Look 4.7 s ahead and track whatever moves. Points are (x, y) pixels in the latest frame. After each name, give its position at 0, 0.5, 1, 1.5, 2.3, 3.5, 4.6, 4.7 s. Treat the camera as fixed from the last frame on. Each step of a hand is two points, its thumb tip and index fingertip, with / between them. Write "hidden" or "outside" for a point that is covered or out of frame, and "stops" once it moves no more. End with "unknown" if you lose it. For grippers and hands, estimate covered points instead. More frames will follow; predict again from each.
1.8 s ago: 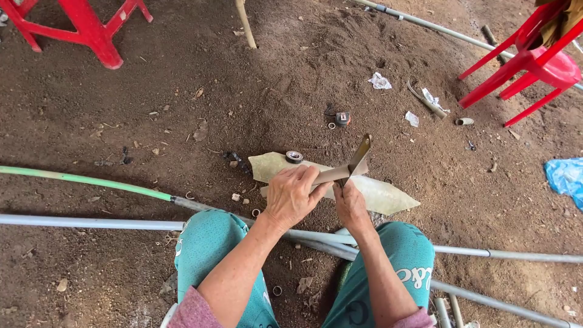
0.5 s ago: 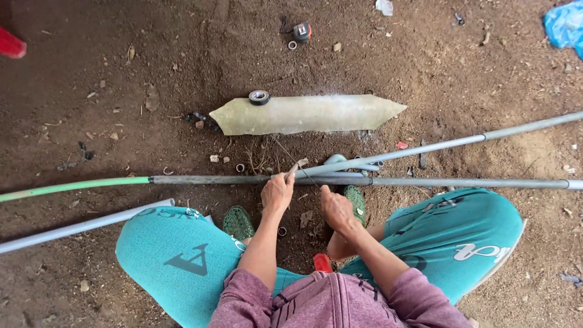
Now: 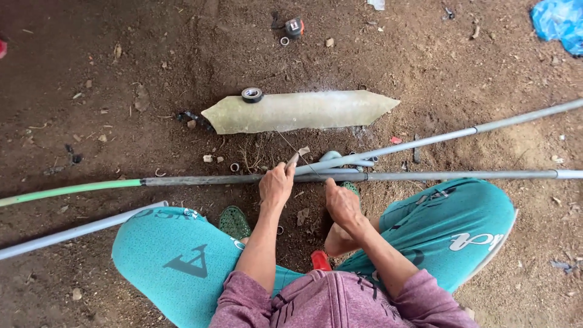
short beige pipe piece: (291, 163) (286, 122) (228, 84) (226, 87) (261, 82) (175, 102) (201, 98) (212, 103)
hacksaw blade: (302, 157) (294, 107) (238, 64) (229, 66) (270, 65) (187, 92) (211, 82) (213, 77)
left hand: (293, 165)/(288, 177) (291, 129)/(287, 143) (228, 88)/(224, 107) (230, 94)/(218, 106) (261, 82)/(257, 99) (177, 114)/(168, 126) (205, 110)/(200, 122) (214, 111)/(206, 123)
right hand: (330, 190)/(329, 192) (347, 158)/(344, 159) (298, 113)/(301, 112) (295, 136)/(296, 129) (308, 112)/(312, 120) (260, 146)/(262, 143) (271, 137)/(272, 138) (269, 134)/(269, 135)

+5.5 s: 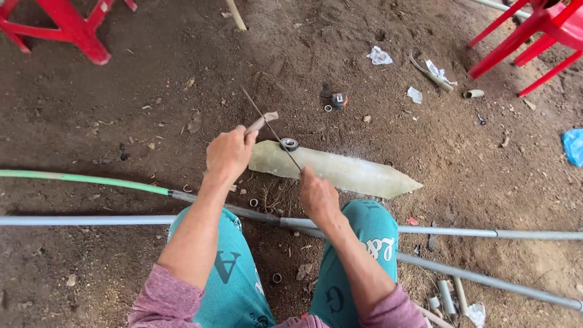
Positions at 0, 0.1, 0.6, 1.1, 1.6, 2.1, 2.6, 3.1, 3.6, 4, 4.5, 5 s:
short beige pipe piece: (251, 129) (264, 137) (273, 140) (273, 137) (255, 126) (273, 134) (258, 125) (273, 135) (252, 124) (255, 127) (262, 131) (254, 126)
hacksaw blade: (272, 129) (274, 122) (283, 120) (284, 119) (278, 129) (286, 119) (279, 126) (285, 122) (278, 134) (278, 133) (278, 126) (276, 132)
left hand: (250, 135)/(245, 145) (263, 140)/(260, 150) (273, 141)/(265, 153) (273, 139)/(266, 149) (256, 129)/(248, 141) (272, 135)/(266, 148) (259, 130)/(252, 141) (272, 139)/(263, 149) (254, 128)/(244, 140) (255, 131)/(248, 143) (257, 134)/(252, 145) (253, 132)/(244, 140)

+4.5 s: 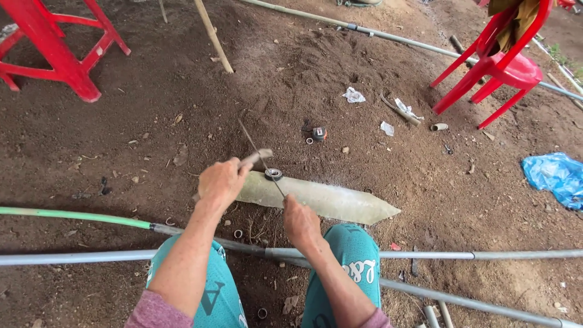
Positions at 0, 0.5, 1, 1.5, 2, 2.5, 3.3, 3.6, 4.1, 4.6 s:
short beige pipe piece: (246, 162) (238, 158) (246, 162) (234, 155) (248, 162) (235, 154) (251, 161) (252, 161) (239, 153) (254, 165)
left hand: (242, 165)/(236, 176) (238, 163)/(229, 171) (244, 164)/(237, 173) (235, 161)/(226, 169) (245, 164)/(238, 172) (237, 161)/(229, 168) (250, 167)/(243, 173) (253, 167)/(246, 171) (241, 159)/(233, 166) (252, 169)/(245, 174)

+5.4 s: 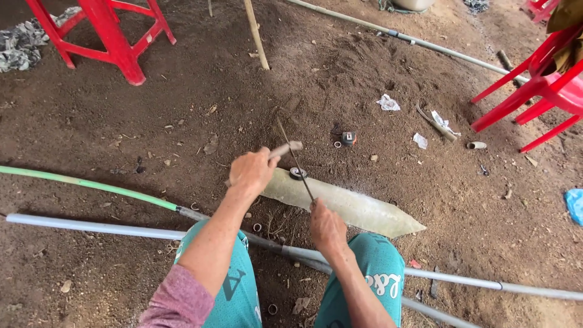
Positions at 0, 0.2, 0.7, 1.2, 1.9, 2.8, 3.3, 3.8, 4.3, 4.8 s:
short beige pipe piece: (275, 153) (275, 154) (277, 155) (275, 154) (278, 161) (289, 171) (299, 168) (301, 170) (303, 170) (309, 173)
hacksaw blade: (295, 159) (296, 160) (295, 160) (296, 161) (296, 159) (303, 161) (311, 152) (312, 156) (314, 155) (317, 155)
left hand: (272, 158)/(265, 164) (272, 159)/(266, 164) (274, 162)/(266, 166) (270, 158)/(265, 164) (273, 164)/(268, 169) (284, 175)/(277, 176) (296, 173)/(288, 177) (300, 173)/(290, 178) (303, 175)/(292, 180) (307, 178)/(297, 182)
right hand: (318, 208)/(314, 209) (318, 209)/(315, 211) (312, 209)/(309, 212) (318, 211)/(315, 211) (315, 207)/(314, 209) (317, 209)/(315, 211) (329, 199)/(324, 200) (325, 200)/(323, 206) (328, 196)/(326, 202) (334, 195)/(332, 202)

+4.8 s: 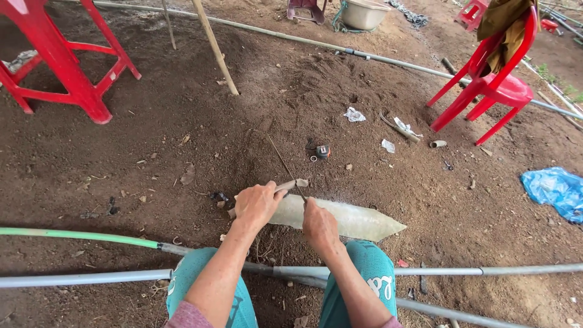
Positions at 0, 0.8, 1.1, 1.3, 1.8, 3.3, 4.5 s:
short beige pipe piece: (281, 188) (269, 179) (264, 177) (254, 173) (261, 179) (258, 177) (249, 176)
hacksaw blade: (287, 169) (282, 168) (279, 170) (278, 179) (275, 169) (273, 171) (272, 182)
left hand: (280, 193)/(271, 198) (268, 181)/(261, 189) (263, 179)/(256, 187) (255, 179)/(247, 186) (260, 183)/(253, 190) (256, 178)/(250, 186) (248, 179)/(242, 188)
right hand: (308, 206)/(307, 212) (304, 206)/(305, 215) (303, 208)/(304, 216) (297, 221)/(302, 222) (298, 214)/(299, 212) (297, 213)/(298, 217) (298, 221)/(297, 226)

